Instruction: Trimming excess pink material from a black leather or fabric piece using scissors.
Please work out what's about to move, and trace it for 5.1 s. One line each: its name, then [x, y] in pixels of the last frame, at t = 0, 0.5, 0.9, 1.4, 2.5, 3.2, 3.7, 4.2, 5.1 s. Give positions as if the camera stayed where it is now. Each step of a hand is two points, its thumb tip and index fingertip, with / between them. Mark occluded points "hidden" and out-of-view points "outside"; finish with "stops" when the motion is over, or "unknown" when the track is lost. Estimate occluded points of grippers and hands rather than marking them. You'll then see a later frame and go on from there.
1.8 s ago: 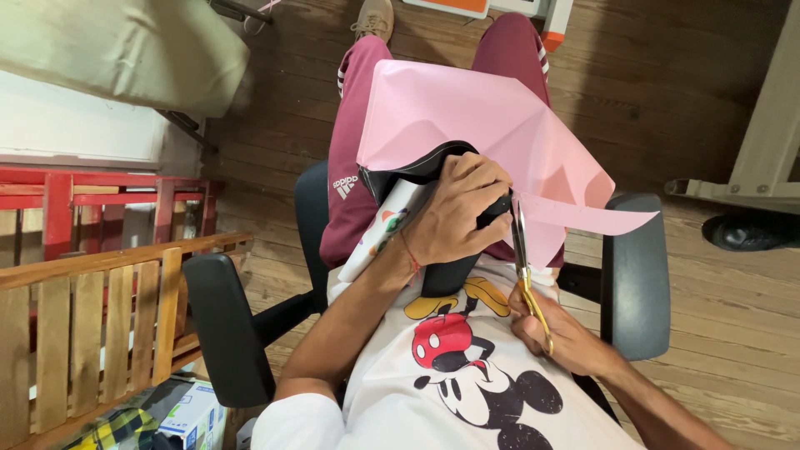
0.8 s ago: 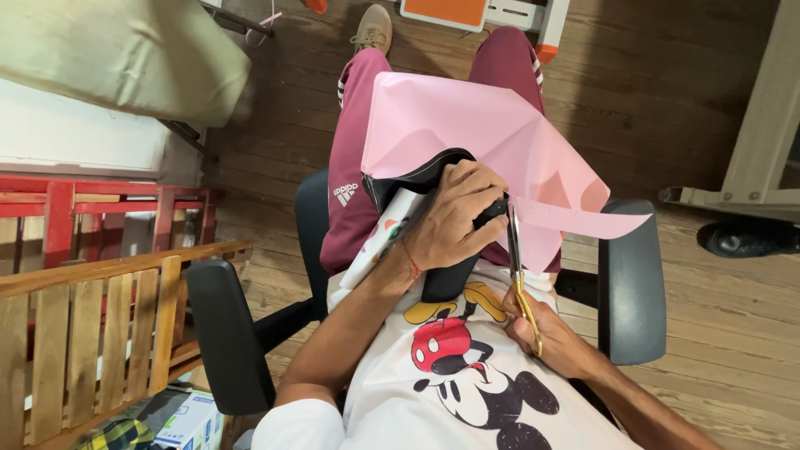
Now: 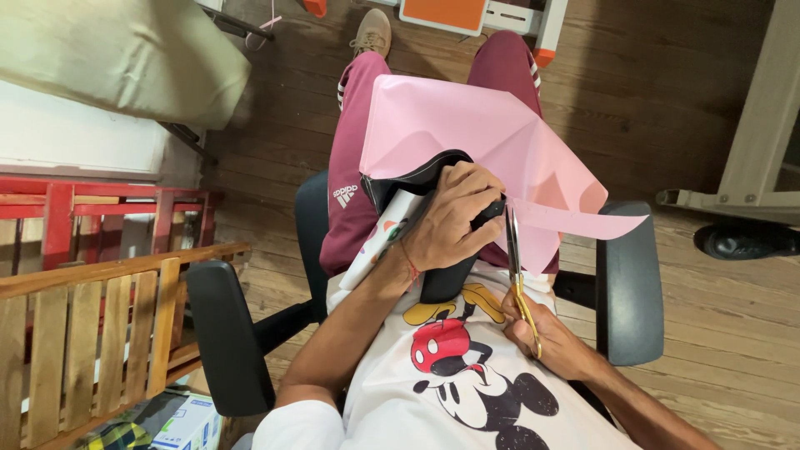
gold-handled scissors: [516, 280] [515, 280] [516, 281] [517, 275] [633, 187] [527, 290] [520, 284] [517, 278] [654, 217]
left hand: [499, 222]/[502, 207] [498, 223]/[501, 209] [498, 223]/[500, 208] [502, 228]/[503, 213] [502, 213]/[492, 211] [502, 210]/[502, 205] [501, 212]/[500, 207] [503, 217]/[499, 215] [486, 219]/[481, 216]
right hand: [525, 322]/[517, 325] [524, 320]/[514, 324] [522, 321]/[514, 325] [521, 316]/[513, 318] [548, 212]/[591, 195] [540, 350]/[517, 330] [530, 340]/[511, 322] [519, 330]/[512, 316] [542, 220]/[591, 206]

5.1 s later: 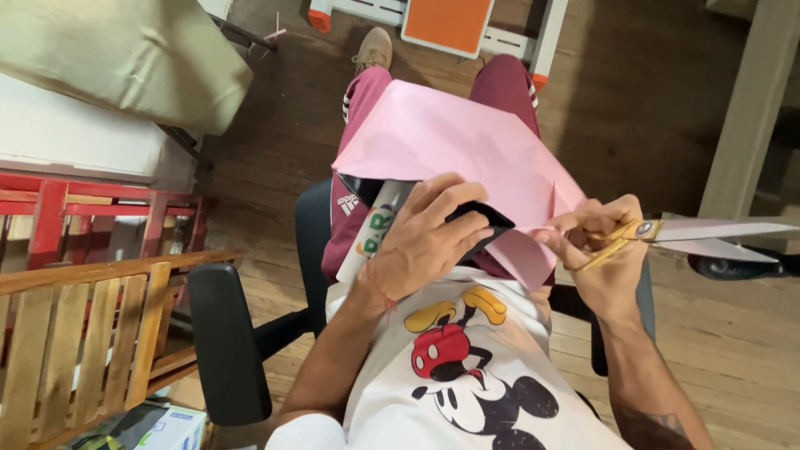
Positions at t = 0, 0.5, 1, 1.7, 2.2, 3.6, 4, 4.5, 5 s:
gold-handled scissors: [648, 230] [680, 207] [746, 228] [516, 295] [519, 272] [662, 183] [570, 302] [511, 291] [507, 286]
black leather piece with attached pink material: [460, 175] [458, 191] [462, 177] [469, 178] [472, 185] [470, 177] [477, 161] stops
left hand: [490, 224]/[484, 221] [520, 270]/[514, 262] [500, 230]/[499, 219] [497, 228]/[501, 215] [510, 238]/[502, 237] [510, 237]/[504, 231] [504, 215]/[504, 210] stops
right hand: [540, 230]/[587, 218] [568, 269]/[618, 231] [676, 244]/[668, 245] [535, 336]/[514, 343] [510, 311]/[503, 316] [595, 219]/[636, 201] [580, 355]/[539, 328] [520, 339]/[505, 335] [513, 332]/[507, 334]

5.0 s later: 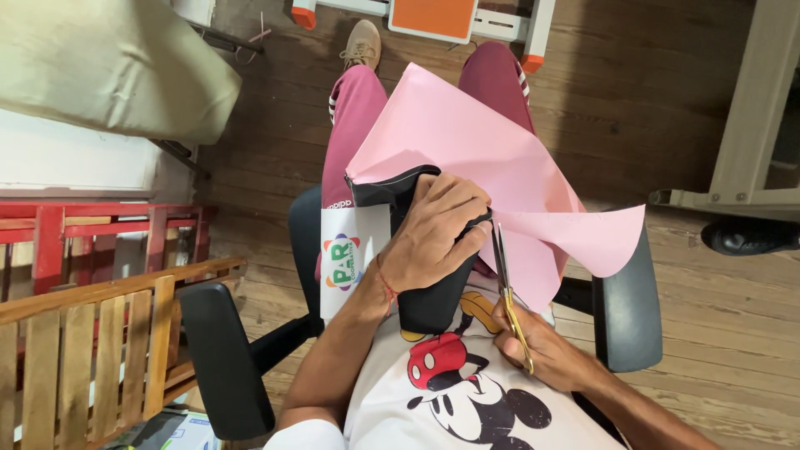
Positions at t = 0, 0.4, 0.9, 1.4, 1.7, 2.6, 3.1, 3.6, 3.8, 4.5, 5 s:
gold-handled scissors: [505, 290] [504, 289] [502, 285] [668, 266] [590, 246] [727, 200] [512, 301] [508, 297] [503, 290] [575, 293] [602, 241]
left hand: [486, 227]/[487, 220] [484, 229]/[485, 224] [486, 234]/[487, 226] [492, 239]/[490, 235] [490, 231]/[478, 232] [492, 219]/[481, 214] [488, 229]/[489, 216] [489, 229]/[489, 220] [492, 230]/[488, 220] [494, 238]/[489, 232] [490, 235]/[475, 235]
right hand: [512, 339]/[508, 337] [514, 339]/[509, 336] [494, 332]/[498, 330] [527, 295]/[564, 250] [526, 233]/[565, 232] [630, 270]/[622, 243] [528, 350]/[512, 345] [516, 341]/[507, 341] [505, 338]/[503, 336] [520, 346]/[532, 303] [532, 227]/[580, 222]

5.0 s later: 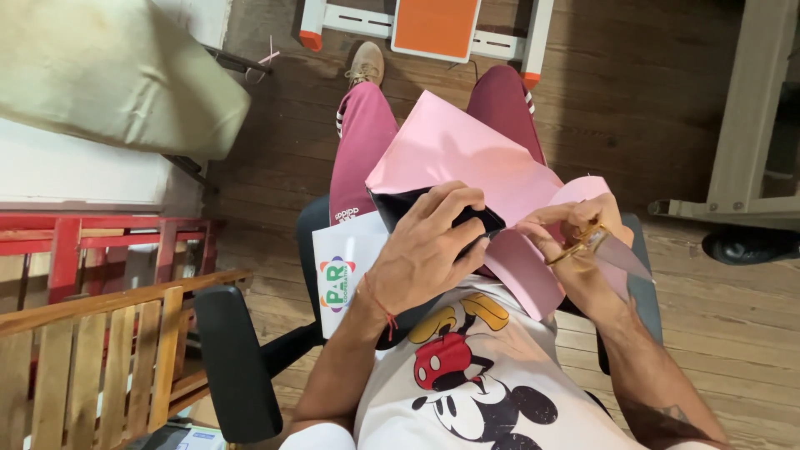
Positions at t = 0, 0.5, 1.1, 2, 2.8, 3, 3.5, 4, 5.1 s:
gold-handled scissors: [595, 241] [658, 258] [560, 309] [501, 287] [642, 228] [625, 242] [595, 150] [528, 306] [530, 262]
black leather piece with attached pink material: [462, 190] [463, 204] [455, 196] [455, 201] [456, 198] [453, 198] [453, 206] [450, 202] [457, 199]
left hand: [487, 236]/[473, 237] [503, 270]/[500, 261] [485, 233]/[487, 220] [483, 238]/[484, 228] [479, 246]/[469, 245] [493, 246]/[468, 238] [484, 253]/[483, 244] [470, 226]/[471, 216] [486, 242]/[486, 231]
right hand: [528, 230]/[573, 224] [543, 257]/[602, 239] [584, 373]/[525, 337] [494, 332]/[484, 290] [538, 230]/[592, 220] [520, 238]/[572, 229] [529, 203]/[561, 185] [542, 359]/[522, 352] [514, 329]/[519, 306]

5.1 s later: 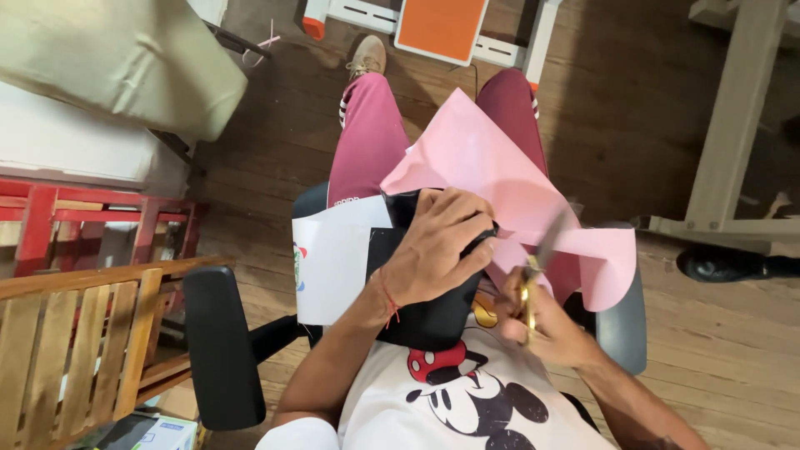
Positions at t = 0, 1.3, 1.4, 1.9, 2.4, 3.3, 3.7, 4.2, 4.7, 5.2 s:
gold-handled scissors: [531, 269] [540, 307] [519, 310] [506, 298] [504, 297] [586, 301] [599, 295] [568, 314] [507, 309] [515, 275]
black leather piece with attached pink material: [468, 200] [461, 208] [459, 208] [461, 211] [465, 210] [475, 220] [476, 221] [465, 219] [468, 224] [476, 228]
left hand: [494, 245]/[494, 234] [484, 246]/[478, 239] [482, 248]/[474, 241] [485, 251]/[479, 243] [483, 248]/[477, 242] [498, 260]/[485, 255] [497, 239]/[485, 236] [477, 234]/[471, 223] [480, 245]/[478, 232] [500, 257]/[497, 245]
right hand: [513, 334]/[517, 312] [536, 361]/[520, 345] [527, 362]/[500, 334] [513, 352]/[488, 297] [511, 350]/[489, 285] [544, 238]/[590, 246] [527, 238]/[584, 239] [562, 365]/[537, 341] [518, 367]/[491, 333] [501, 325]/[499, 275]

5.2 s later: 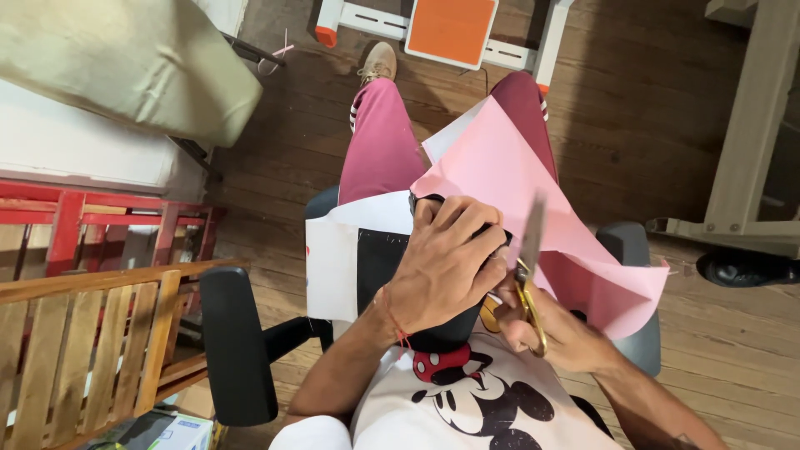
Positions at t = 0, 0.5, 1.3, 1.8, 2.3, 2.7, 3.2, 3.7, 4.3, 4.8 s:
gold-handled scissors: [522, 273] [618, 286] [656, 320] [508, 301] [501, 298] [500, 297] [515, 279] [626, 242] [657, 274] [508, 301]
left hand: [506, 251]/[504, 240] [512, 251]/[501, 251] [487, 232]/[480, 223] [481, 230]/[472, 222] [484, 232]/[473, 226] [486, 232]/[476, 229] [503, 249]/[499, 237] [514, 253]/[496, 256] [497, 238]/[493, 229] [490, 241]/[487, 236]
right hand: [508, 322]/[506, 272] [534, 239]/[568, 230] [593, 373]/[580, 324] [534, 359]/[493, 337] [515, 358]/[497, 332] [514, 355]/[495, 329] [502, 320]/[498, 308] [541, 236]/[595, 221] [621, 320]/[580, 305] [521, 357]/[502, 341]

